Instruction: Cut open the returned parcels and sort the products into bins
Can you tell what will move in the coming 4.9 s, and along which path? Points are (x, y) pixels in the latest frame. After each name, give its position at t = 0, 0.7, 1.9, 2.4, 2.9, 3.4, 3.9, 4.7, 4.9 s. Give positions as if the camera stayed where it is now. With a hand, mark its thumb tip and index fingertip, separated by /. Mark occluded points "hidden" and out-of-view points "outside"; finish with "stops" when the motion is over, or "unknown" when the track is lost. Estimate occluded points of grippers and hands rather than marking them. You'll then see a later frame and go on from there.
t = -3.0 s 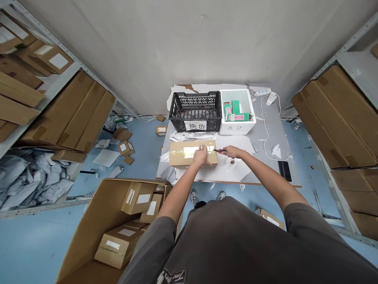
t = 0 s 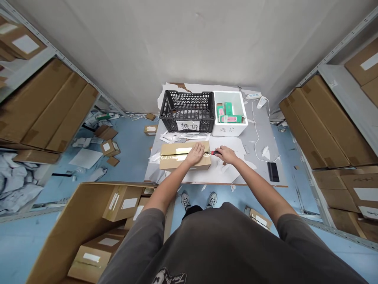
red utility knife: (216, 152) (222, 152) (239, 171) stops
left hand: (203, 154)/(204, 147) (203, 154)/(203, 148) (200, 154)/(201, 149) (174, 157)/(172, 146) (185, 173)/(174, 167) (163, 175)/(157, 164) (182, 163)/(183, 167) (186, 185)/(185, 183) (186, 185)/(184, 183)
right hand: (217, 154)/(216, 152) (222, 153)/(222, 152) (214, 163)/(214, 158) (202, 158)/(207, 152) (194, 142)/(197, 139) (189, 166)/(192, 153) (207, 161)/(208, 158) (191, 159)/(194, 149) (184, 155)/(182, 150)

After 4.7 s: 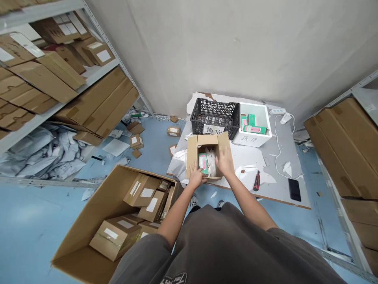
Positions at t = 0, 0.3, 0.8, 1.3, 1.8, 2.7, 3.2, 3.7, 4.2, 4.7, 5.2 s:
taped cardboard parcel: (207, 158) (208, 157) (204, 159) (200, 154) (195, 151) (192, 152) stops
green product box: (203, 163) (203, 163) (203, 163) (203, 163) (186, 157) (182, 154) (188, 144) (233, 148) (248, 151) (238, 146) (246, 137)
left hand: (206, 181)/(205, 179) (206, 181)/(205, 179) (201, 183)/(200, 180) (195, 178)/(194, 175) (191, 177)/(189, 175) (185, 176)/(184, 175) (191, 164)/(189, 152) (234, 165)/(222, 148) (231, 162)/(229, 146) (220, 150)/(234, 140) (236, 158)/(227, 138)
right hand: (215, 158)/(218, 150) (208, 153)/(206, 149) (208, 144)/(208, 134) (200, 148)/(199, 141) (187, 165)/(194, 158) (188, 161)/(195, 147) (195, 149)/(206, 133) (226, 152)/(245, 140) (242, 156)/(250, 144) (230, 155)/(227, 142) (235, 144)/(235, 138)

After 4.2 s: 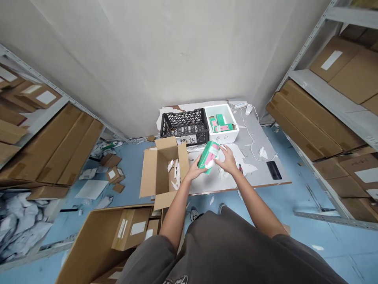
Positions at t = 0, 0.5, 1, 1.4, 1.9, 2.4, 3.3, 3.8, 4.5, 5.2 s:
green product box: (209, 157) (198, 155) (198, 148) (199, 150) (200, 151) (201, 148) (203, 151) (200, 150) (202, 150) (206, 152)
left hand: (207, 169)/(202, 153) (193, 160)/(204, 146) (209, 163)/(195, 147) (209, 162)/(195, 153) (206, 162)/(197, 151) (209, 160)/(196, 152) unknown
right hand: (215, 159)/(219, 145) (205, 162)/(199, 150) (202, 152)/(202, 144) (201, 152)/(204, 146) (203, 155)/(203, 148) (200, 152)/(207, 145) (204, 154)/(208, 146) (204, 154)/(207, 146) (201, 155)/(209, 148) (204, 151)/(208, 146)

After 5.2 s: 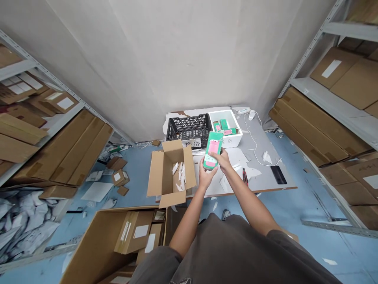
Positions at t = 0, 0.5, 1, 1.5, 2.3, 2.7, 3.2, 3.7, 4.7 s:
green product box: (213, 150) (208, 150) (210, 151) (211, 154) (211, 162) (212, 167) (214, 169) (214, 169) (211, 168)
right hand: (210, 152)/(213, 148) (205, 156)/(211, 148) (208, 156)/(214, 151) (211, 160)/(213, 149) (210, 167)/(211, 159) (212, 171)/(213, 164) (212, 174)/(213, 166) (213, 175)/(213, 167) (215, 167)/(214, 159)

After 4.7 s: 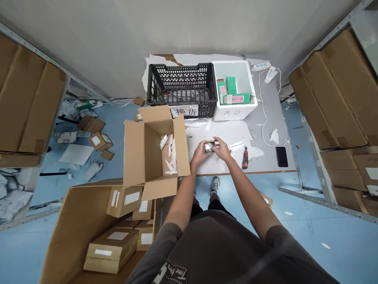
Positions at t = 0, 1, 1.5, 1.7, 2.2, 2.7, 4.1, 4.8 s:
green product box: (208, 148) (208, 148) (207, 149) (206, 153) (225, 240) stops
pink tumbler: (208, 147) (208, 147) (211, 144) (215, 140) (222, 136) (225, 130) (220, 127) (213, 127)
left hand: (211, 154)/(208, 142) (208, 153)/(208, 142) (211, 154)/(209, 142) (214, 154)/(204, 137) (225, 153)/(210, 136) (234, 158)/(213, 142) (224, 151)/(203, 134) (227, 156)/(195, 127)
right hand: (213, 147)/(213, 137) (202, 149)/(208, 144) (211, 145)/(216, 139) (218, 134)/(223, 128) (240, 120)/(227, 98) (236, 145)/(223, 119) (219, 148)/(230, 94) (211, 152)/(223, 96)

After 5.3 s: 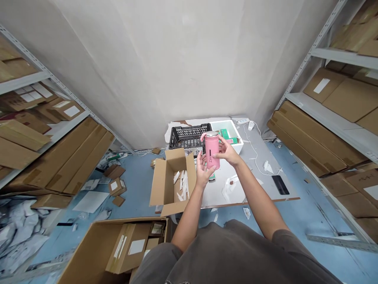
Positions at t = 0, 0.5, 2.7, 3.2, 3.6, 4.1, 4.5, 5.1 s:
pink tumbler: (212, 151) (213, 153) (217, 170) (215, 175) (214, 178) (215, 178) (214, 179) hidden
left hand: (216, 166)/(203, 150) (218, 167)/(207, 151) (217, 188)/(212, 178) (217, 187)/(212, 178) unknown
right hand: (213, 156)/(212, 135) (213, 155)/(213, 139) (216, 172)/(221, 162) (215, 180)/(215, 169) (214, 182)/(213, 174) (214, 183)/(214, 175) (214, 185)/(212, 176) (216, 184)/(217, 178)

